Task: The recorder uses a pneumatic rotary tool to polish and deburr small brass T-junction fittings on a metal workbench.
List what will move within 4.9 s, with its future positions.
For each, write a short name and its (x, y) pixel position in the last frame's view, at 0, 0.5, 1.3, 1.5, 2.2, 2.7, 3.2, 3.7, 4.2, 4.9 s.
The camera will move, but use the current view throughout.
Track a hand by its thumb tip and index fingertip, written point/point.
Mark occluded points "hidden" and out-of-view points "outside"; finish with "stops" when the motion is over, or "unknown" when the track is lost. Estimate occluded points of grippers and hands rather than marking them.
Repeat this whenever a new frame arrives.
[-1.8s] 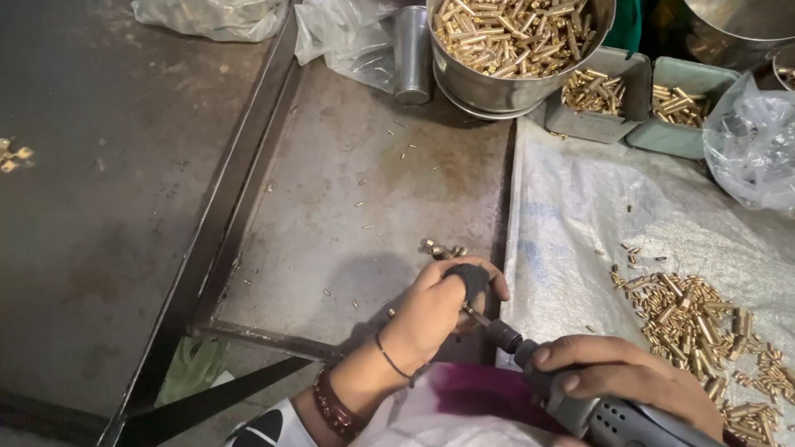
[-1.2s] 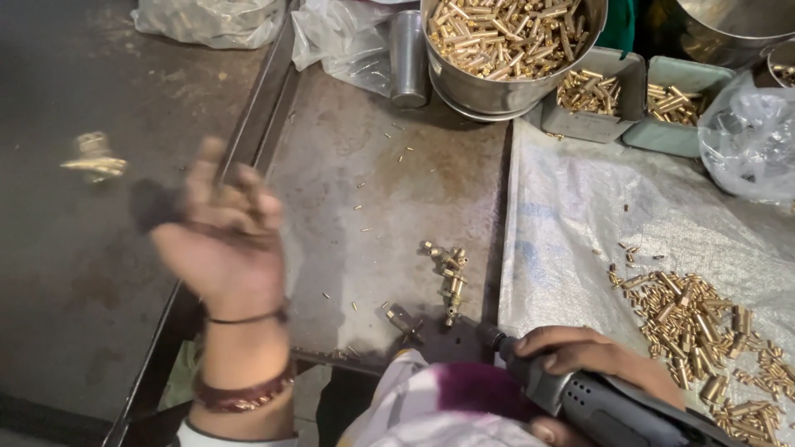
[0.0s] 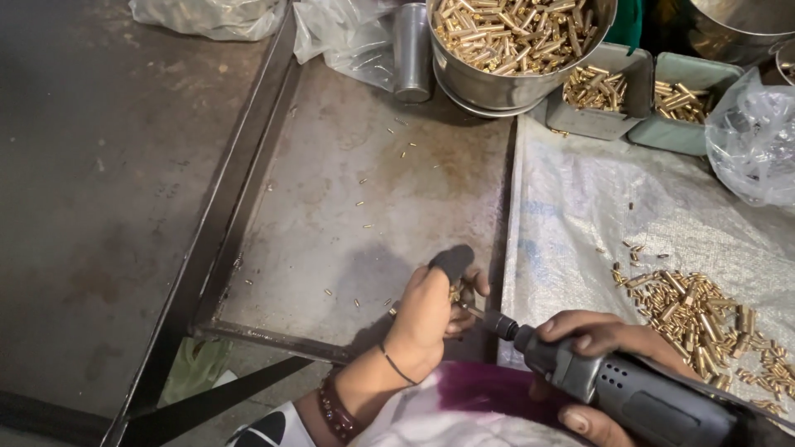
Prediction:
grey handheld rotary tool: (627, 390) (591, 411) (600, 404) (616, 394) (621, 394) (628, 379) (599, 390) (583, 408) (626, 382) (619, 395)
brass T-junction fitting: (457, 296) (462, 298) (239, 194) (164, 160) hidden hidden hidden hidden hidden hidden
brass T-junction fitting: (410, 325) (410, 325) (410, 325) (410, 325) (458, 302) (453, 295) (429, 284) (409, 275) (392, 267) (392, 267)
brass T-junction fitting: (459, 261) (459, 261) (459, 261) (459, 261) (459, 261) (459, 261) (459, 261) (435, 230) (454, 296) (454, 301)
left hand: (460, 253)/(479, 290) (461, 267)/(483, 291) (417, 263)/(433, 278) (320, 239)/(334, 211) (452, 272)/(457, 279) (456, 256)/(472, 282) (442, 256)/(452, 264) (457, 276)/(464, 269) (466, 261)/(464, 289) (465, 269)/(485, 295)
right hand: (558, 399)/(578, 345) (535, 424)/(552, 381) (537, 406)/(557, 366) (547, 401)/(572, 354) (550, 406)/(578, 357) (560, 402)/(577, 336) (540, 410)/(557, 358) (520, 420)/(541, 376) (563, 394)/(588, 343) (559, 414)/(574, 361)

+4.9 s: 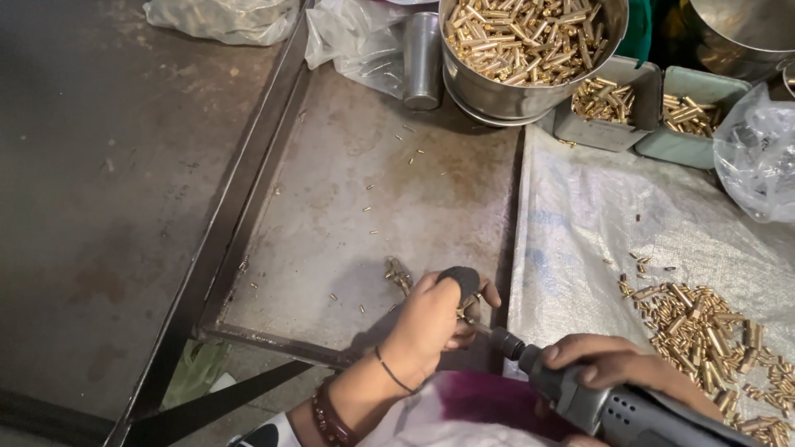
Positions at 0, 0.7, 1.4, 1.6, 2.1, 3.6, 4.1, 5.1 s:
grey handheld rotary tool: (624, 410) (604, 426) (626, 401) (614, 404) (637, 409) (697, 351) (668, 345) (582, 346)
brass T-junction fitting: (465, 310) (465, 314) (168, 186) (44, 132) outside hidden hidden hidden
brass T-junction fitting: (464, 312) (464, 312) (464, 312) (464, 312) hidden hidden hidden (399, 300)
left hand: (471, 279)/(490, 306) (474, 282)/(495, 306) (188, 202)/(177, 155) (257, 201)/(346, 167) (383, 234)/(494, 207) (459, 328)/(467, 311) (436, 274)/(444, 273) (398, 256)/(432, 275)
right hand: (564, 427)/(579, 374) (612, 422)/(579, 404) (560, 409)/(583, 361) (554, 417)/(575, 366) (649, 406)/(612, 373) (637, 350)/(691, 307) (609, 354)/(637, 306) (551, 371)/(547, 316)

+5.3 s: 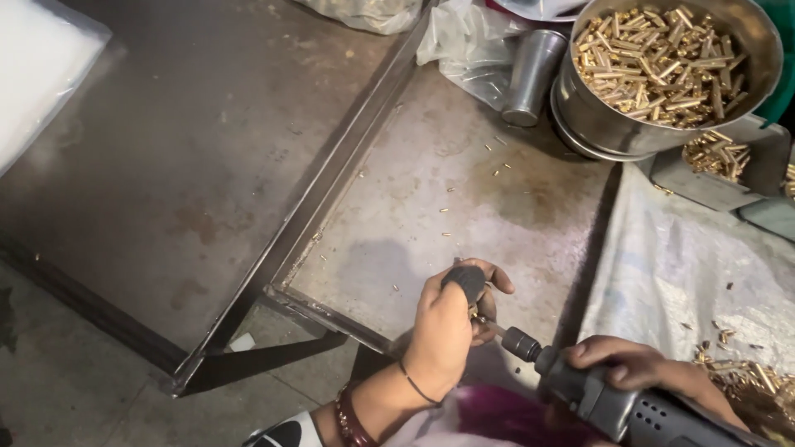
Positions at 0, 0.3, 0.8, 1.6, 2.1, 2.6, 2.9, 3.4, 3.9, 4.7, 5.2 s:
grey handheld rotary tool: (640, 415) (620, 442) (627, 436) (628, 424) (617, 429) (589, 428) (587, 429) (586, 402) (586, 402) (586, 402) (590, 408)
brass T-junction fitting: (466, 280) (466, 280) hidden hidden hidden hidden hidden (426, 233) (425, 258) (456, 278) (450, 267)
brass T-junction fitting: (476, 313) (492, 326) (335, 249) (77, 123) (103, 109) hidden hidden hidden hidden hidden hidden
tiny brass pin: hidden hidden hidden hidden hidden hidden (456, 311) (458, 285) (459, 258) (458, 281) hidden
left hand: (473, 272)/(498, 284) (488, 284)/(517, 295) (482, 279)/(494, 299) (480, 278)/(482, 285) (509, 257)/(520, 262) (499, 269)/(506, 231) (456, 227)/(474, 209) (449, 234)/(444, 198) (423, 227)/(442, 223) (446, 252)/(459, 235) (448, 244)/(479, 257)
right hand: (636, 402)/(610, 383) (631, 442)/(600, 423) (625, 424)/(591, 402) (556, 424)/(578, 378) (543, 414)/(553, 368) (569, 421)/(540, 382) (580, 439)/(535, 389) (469, 310)/(457, 304) (469, 268)/(467, 257) (472, 284)/(478, 270) (590, 391)/(558, 347)

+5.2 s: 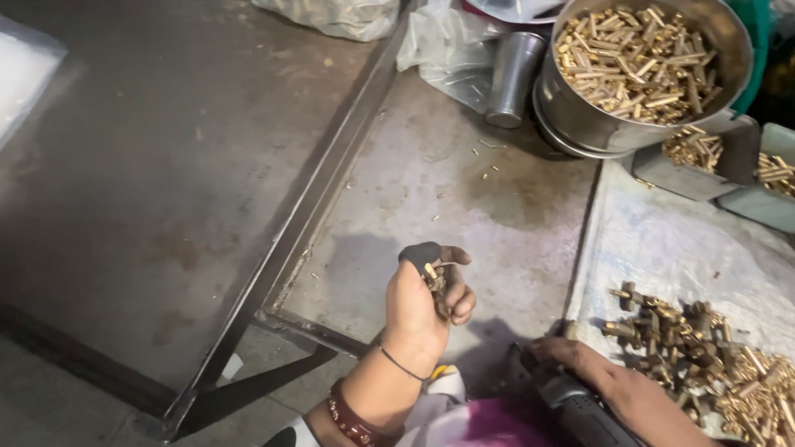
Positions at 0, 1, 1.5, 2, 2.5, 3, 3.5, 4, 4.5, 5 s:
grey handheld rotary tool: (581, 410) outside outside outside outside outside outside outside outside outside
brass T-junction fitting: (435, 277) outside (459, 328) (475, 330) (482, 332) (481, 336) (325, 259) (103, 149) (85, 146) hidden
brass T-junction fitting: (561, 341) (561, 341) (561, 341) (561, 341) (561, 341) (561, 341) (561, 341) (560, 344) (546, 330) hidden
left hand: (431, 251)/(463, 262) outside/(652, 422) (478, 287)/(510, 317) (479, 282)/(508, 318) (479, 298)/(508, 314) (479, 290)/(508, 313) (415, 269)/(442, 265) (515, 368)/(543, 338) (522, 330)/(551, 319) (528, 348)/(569, 312)
right hand: (579, 388)/(546, 346) (564, 410)/(554, 345) (699, 427)/(674, 374) (713, 434)/(640, 411) outside/(602, 445) outside/(591, 435) outside/(629, 418) outside outside/(623, 411) outside/(625, 427)

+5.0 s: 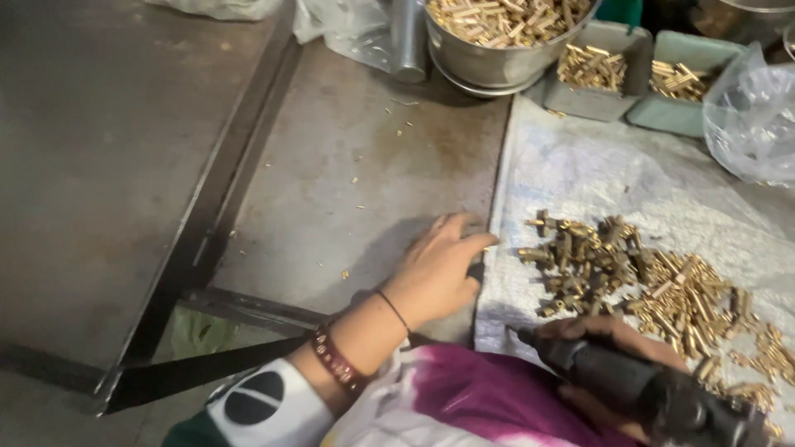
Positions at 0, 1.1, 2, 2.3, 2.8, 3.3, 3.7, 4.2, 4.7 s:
grey handheld rotary tool: (634, 382) (647, 339) (656, 356) (637, 352) (606, 373) (600, 373) (626, 373) (673, 417) (769, 368)
brass T-junction fitting: hidden (458, 207) (460, 265) (462, 267) (468, 273) (469, 278) (456, 258) (439, 230) (439, 230)
left hand: (468, 281)/(500, 239) (443, 221)/(452, 205) (458, 233)/(475, 221) (458, 238)/(476, 223) (464, 247)/(484, 230) (470, 250)/(489, 237) (458, 219)/(474, 227) (513, 259)/(532, 243) (534, 227)/(530, 248)
right hand: (565, 390)/(562, 334) (590, 356)/(600, 299) (586, 370)/(613, 305) (568, 358)/(593, 305) (544, 382)/(555, 335) (542, 389)/(542, 339) (567, 380)/(574, 328) (657, 421)/(641, 380) (683, 374)/(718, 316)

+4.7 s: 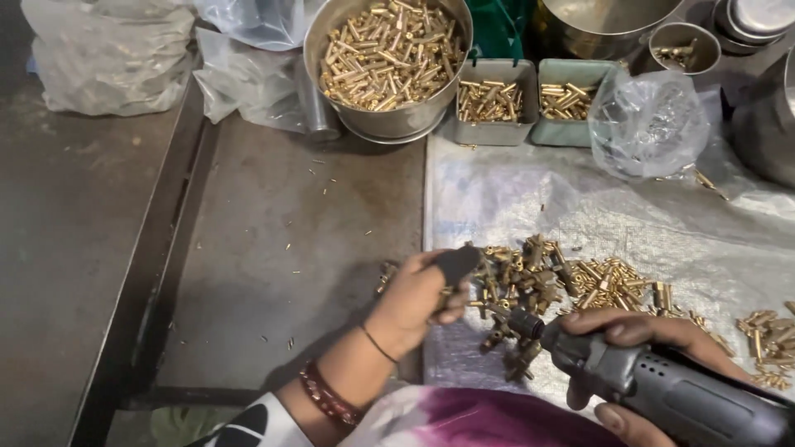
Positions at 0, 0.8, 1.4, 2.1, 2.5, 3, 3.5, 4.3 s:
grey handheld rotary tool: (658, 379) (585, 372) (583, 353) (603, 312) (592, 317) (587, 327) (610, 370) (550, 410)
brass T-junction fitting: (447, 293) (442, 290) (432, 279) (427, 274) (429, 271) (434, 276) (431, 280) hidden
left hand: (463, 261)/(462, 282) (443, 264)/(461, 250) (426, 260)/(440, 240) (420, 252)/(431, 237) (421, 256)/(430, 235) (424, 259)/(434, 241) (425, 263)/(429, 232) (447, 265)/(457, 248)
right hand: (592, 393)/(611, 333) (524, 379)/(542, 328) (510, 365)/(525, 307) (544, 314)/(542, 271) (524, 317)/(528, 276) (511, 329)/(523, 278) (532, 379)/(537, 324) (497, 426)/(498, 366)

